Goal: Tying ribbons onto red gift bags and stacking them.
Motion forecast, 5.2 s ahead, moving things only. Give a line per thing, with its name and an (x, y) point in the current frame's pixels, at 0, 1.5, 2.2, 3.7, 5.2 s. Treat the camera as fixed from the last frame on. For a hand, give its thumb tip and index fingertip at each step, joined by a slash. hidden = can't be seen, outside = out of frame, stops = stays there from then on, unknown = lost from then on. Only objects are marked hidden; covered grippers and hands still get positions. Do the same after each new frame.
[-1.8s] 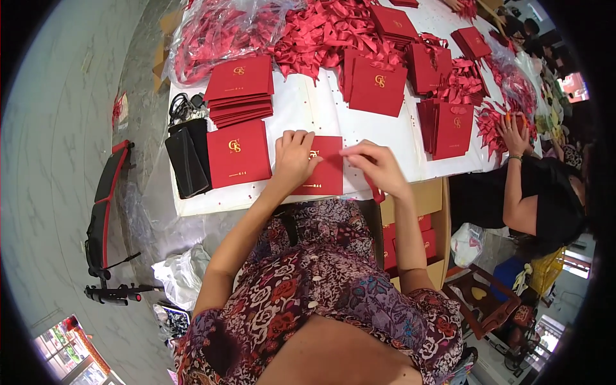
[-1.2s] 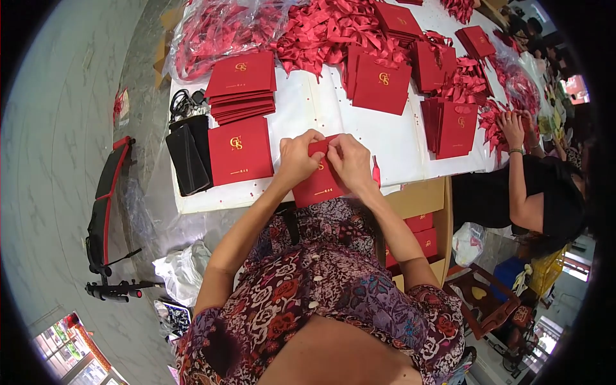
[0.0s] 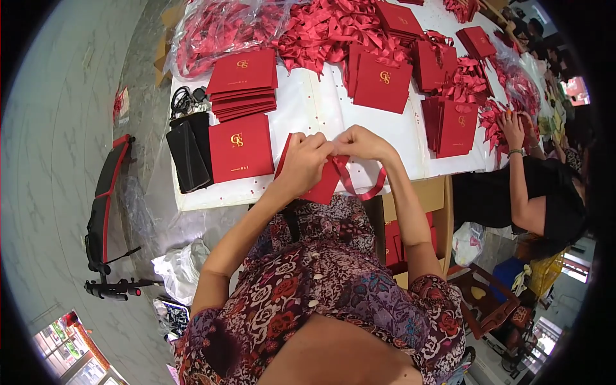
red gift bag with gold logo: (313, 171) (315, 162) (320, 167) (325, 178) (322, 179)
red satin ribbon: (364, 191) (316, 126) (335, 133) (341, 176) (331, 163)
left hand: (326, 159)/(331, 151) (305, 160)/(305, 159) (308, 153)/(303, 136) (318, 156)/(317, 152) (318, 134)/(316, 134)
right hand: (331, 148)/(336, 155) (323, 153)/(329, 137) (318, 147)/(323, 146) (321, 147)/(318, 149) (323, 129)/(320, 129)

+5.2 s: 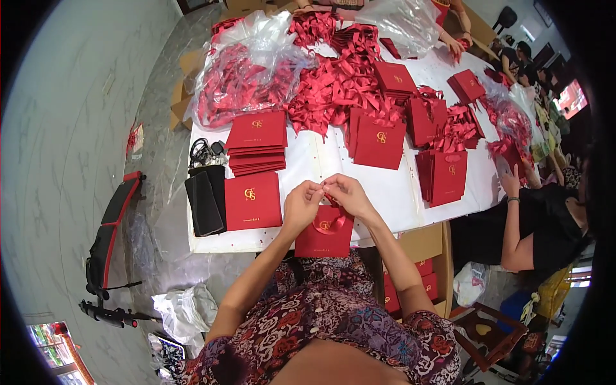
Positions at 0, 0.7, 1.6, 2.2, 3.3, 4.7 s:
red gift bag with gold logo: (324, 231) (339, 209) (314, 218) (324, 214) stops
red satin ribbon: (331, 217) (360, 194) (328, 178) stops
red satin ribbon: hidden hidden hidden (329, 146) (384, 221) (368, 223)
left hand: (321, 191)/(320, 190) (328, 231)/(322, 195) (320, 241)/(333, 215) (322, 194)/(325, 180) (328, 208)/(326, 186) (333, 211)/(337, 206)
right hand: (326, 186)/(323, 186) (368, 165)/(361, 167) (324, 145)/(332, 144) (333, 180)/(339, 177) (342, 201)/(342, 195) (338, 205)/(340, 211)

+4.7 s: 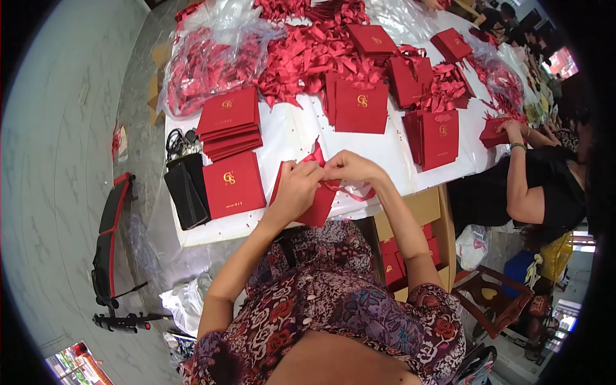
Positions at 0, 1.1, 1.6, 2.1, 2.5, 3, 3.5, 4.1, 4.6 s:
red satin ribbon: (356, 193) (327, 166) (312, 164) (320, 170) (320, 181) (321, 187) (306, 174) (310, 176) (309, 179)
left hand: (317, 185)/(320, 179) (322, 168)/(320, 157) (304, 164)/(313, 166) (321, 177)/(322, 179) (313, 173)/(320, 182) (314, 177)/(317, 176) (299, 184)/(293, 166) (297, 175)/(296, 169) (296, 178)/(297, 172)
right hand: (322, 177)/(325, 184) (338, 171)/(339, 165) (344, 167)/(346, 160) (335, 155)/(322, 155) (349, 172)/(341, 161) (329, 177)/(326, 171) (307, 175)/(309, 172) (305, 177)/(312, 177) (307, 183)/(314, 181)

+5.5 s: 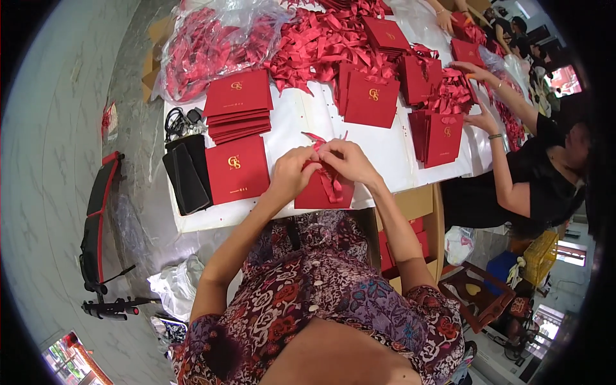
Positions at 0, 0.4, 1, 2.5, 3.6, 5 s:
red gift bag with gold logo: (324, 183) (316, 181) (317, 185) (352, 167) (365, 113) (371, 118)
red satin ribbon: (318, 141) (310, 133) (318, 144) (369, 119) hidden hidden
red satin ribbon: (330, 183) (321, 174) (372, 104) stops
red gift bag with gold logo: (237, 92) (237, 92) (237, 92) (237, 92) (237, 92) (236, 116)
left hand: (318, 165)/(315, 157) (314, 156)/(312, 151) (305, 145)/(298, 142) (335, 170)/(332, 139) (343, 129)/(327, 102) (258, 148)/(259, 127)
right hand: (325, 153)/(323, 154) (315, 147)/(314, 150) (329, 144)/(340, 148) (373, 99)/(371, 101) (380, 129)/(390, 122) (313, 119)/(316, 116)

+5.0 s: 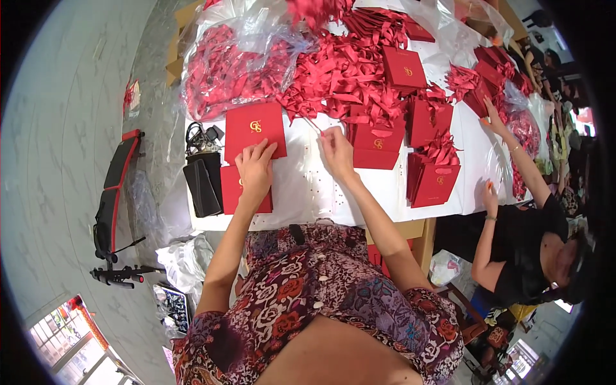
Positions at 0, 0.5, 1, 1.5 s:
red gift bag with gold logo: (255, 132) (314, 179) (315, 181) (321, 188)
red satin ribbon: (310, 123) (331, 142) (375, 192) hidden
left hand: (273, 161)/(275, 143) (321, 205)/(327, 197) (316, 175)/(313, 153) (324, 175)/(324, 164)
right hand: (325, 138)/(328, 136) (362, 172)/(361, 165) (404, 180)/(403, 173) (339, 173)/(341, 170)

